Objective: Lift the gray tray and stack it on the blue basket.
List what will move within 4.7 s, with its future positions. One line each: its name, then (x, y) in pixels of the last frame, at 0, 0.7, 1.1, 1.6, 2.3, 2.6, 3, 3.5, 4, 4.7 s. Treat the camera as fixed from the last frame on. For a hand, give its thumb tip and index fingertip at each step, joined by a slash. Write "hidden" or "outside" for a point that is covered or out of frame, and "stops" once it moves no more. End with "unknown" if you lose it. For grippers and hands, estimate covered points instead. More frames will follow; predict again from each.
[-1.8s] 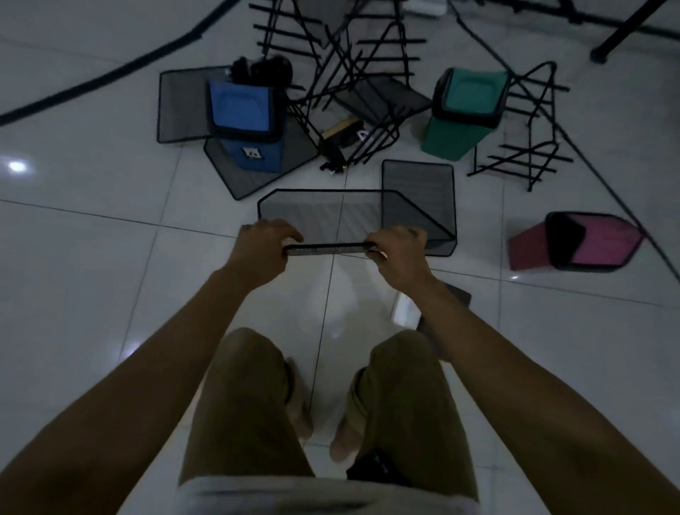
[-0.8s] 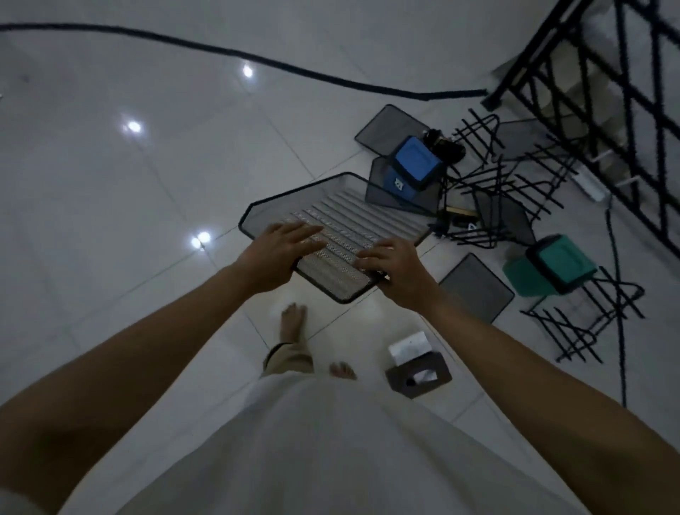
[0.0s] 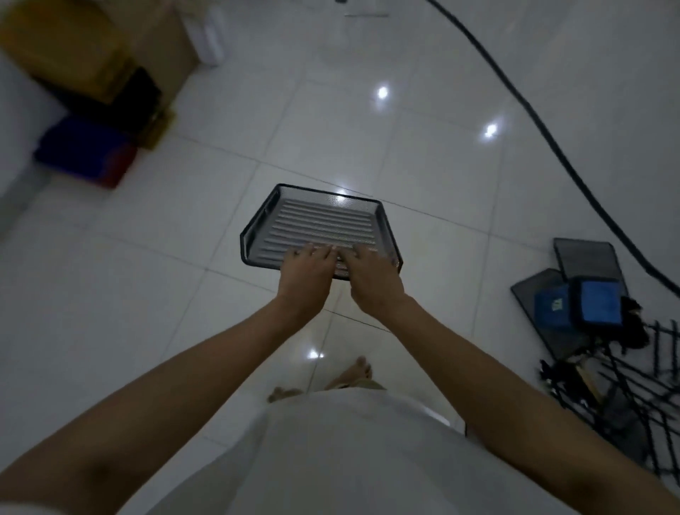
gray mesh tray: (321, 231) (139, 257) (93, 199) (45, 150) (38, 69) (51, 94) (86, 140) (92, 152) (90, 151) (80, 147)
left hand: (321, 272)/(333, 242) (111, 312)/(123, 273) (88, 242)/(82, 204) (47, 189)/(40, 160) (43, 99)/(30, 76) (66, 122)/(50, 103) (102, 165)/(92, 151) (108, 173)/(95, 161) (120, 178)/(105, 169) (102, 169)/(94, 165)
right hand: (353, 276)/(342, 248) (202, 259)/(162, 260) (145, 190)/(113, 184) (92, 134)/(63, 138) (83, 57)/(59, 60) (95, 84)/(72, 85) (123, 137)/(106, 136) (129, 154)/(112, 151) (130, 158)/(112, 151) (121, 158)/(108, 147)

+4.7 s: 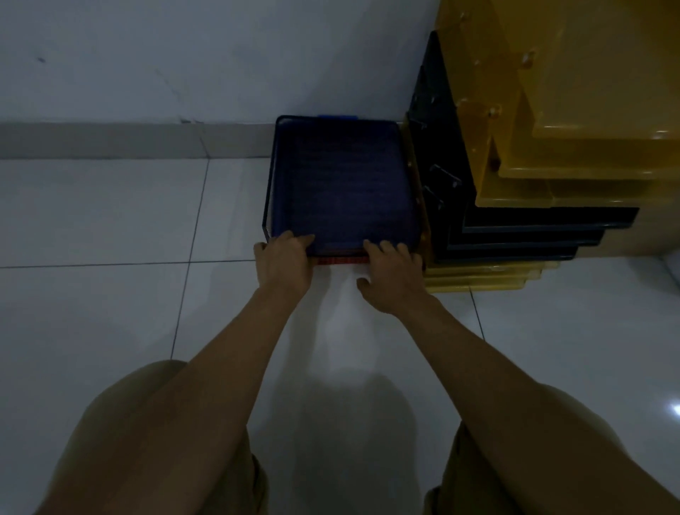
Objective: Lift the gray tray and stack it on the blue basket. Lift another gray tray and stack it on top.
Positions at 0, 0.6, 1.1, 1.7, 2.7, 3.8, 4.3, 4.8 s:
gray mesh tray: (342, 186) (342, 180) (346, 163) (339, 136) (339, 136) hidden hidden hidden
right hand: (358, 277)/(368, 237) (354, 293)/(376, 231) (338, 246)/(344, 223) unknown

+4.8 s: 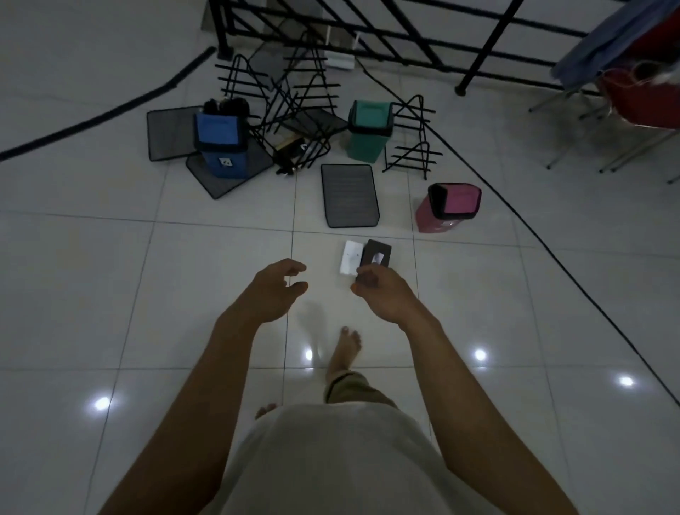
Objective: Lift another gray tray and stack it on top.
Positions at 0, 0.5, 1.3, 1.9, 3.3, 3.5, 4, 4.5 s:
left hand: (304, 283)/(304, 267) (353, 206)/(350, 198) (348, 231)/(347, 226) (336, 240)/(342, 229) (335, 219)/(339, 216) (338, 213)/(340, 206) (347, 217)/(354, 204) (349, 208)/(358, 197)
right hand: (351, 285)/(356, 272) (393, 203)/(394, 201) (367, 234)/(368, 230) (365, 237)/(366, 231) (365, 221)/(362, 213) (359, 215)/(360, 211) (362, 221)/(364, 207) (368, 214)/(367, 195)

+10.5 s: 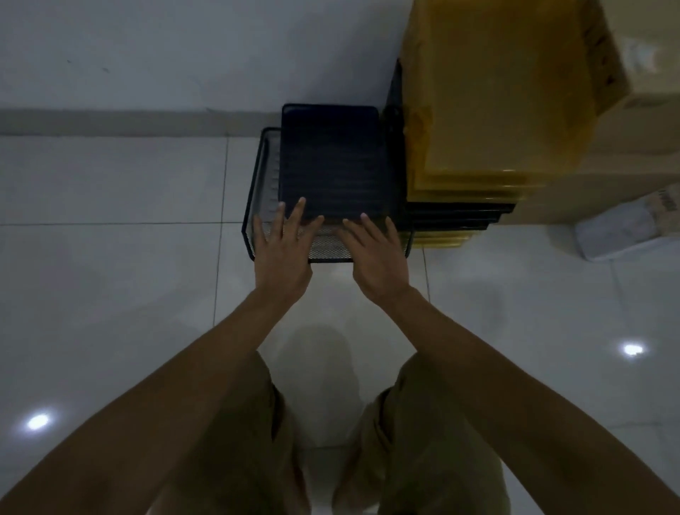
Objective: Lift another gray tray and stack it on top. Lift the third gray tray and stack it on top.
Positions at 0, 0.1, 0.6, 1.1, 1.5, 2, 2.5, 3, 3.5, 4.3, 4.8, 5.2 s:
gray mesh tray: (327, 195) (327, 203) (334, 217) (333, 215) (333, 202) (332, 198) (331, 177) (327, 169) (328, 169) (324, 163) stops
left hand: (296, 256)/(315, 214) (299, 255)/(316, 220) (313, 272)/(319, 240) (310, 277)/(317, 241) (310, 264)/(314, 230) (309, 263)/(313, 234) (309, 238)/(311, 222) (297, 220)/(304, 217) (312, 225)/(314, 218) (47, 301)/(80, 244) unknown
right hand: (361, 253)/(343, 234) (357, 255)/(340, 237) (356, 271)/(341, 246) (354, 272)/(339, 241) (361, 254)/(351, 230) (343, 254)/(346, 233) (353, 236)/(347, 235) (334, 242)/(339, 227) (323, 245)/(337, 223) (213, 274)/(251, 225) unknown

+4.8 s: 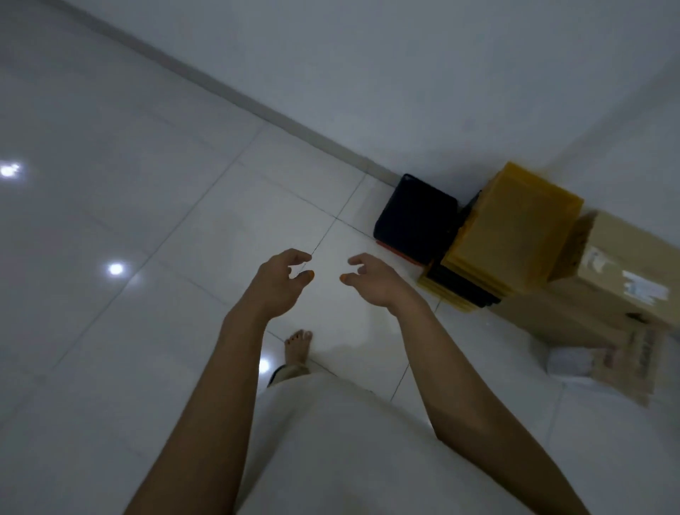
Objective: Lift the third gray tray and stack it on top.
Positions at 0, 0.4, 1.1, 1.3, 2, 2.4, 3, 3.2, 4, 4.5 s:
left hand: (311, 272)/(310, 257) (255, 376)/(245, 356) outside outside outside outside outside outside outside outside
right hand: (341, 273)/(349, 260) (278, 345)/(279, 326) outside outside outside outside outside outside outside outside

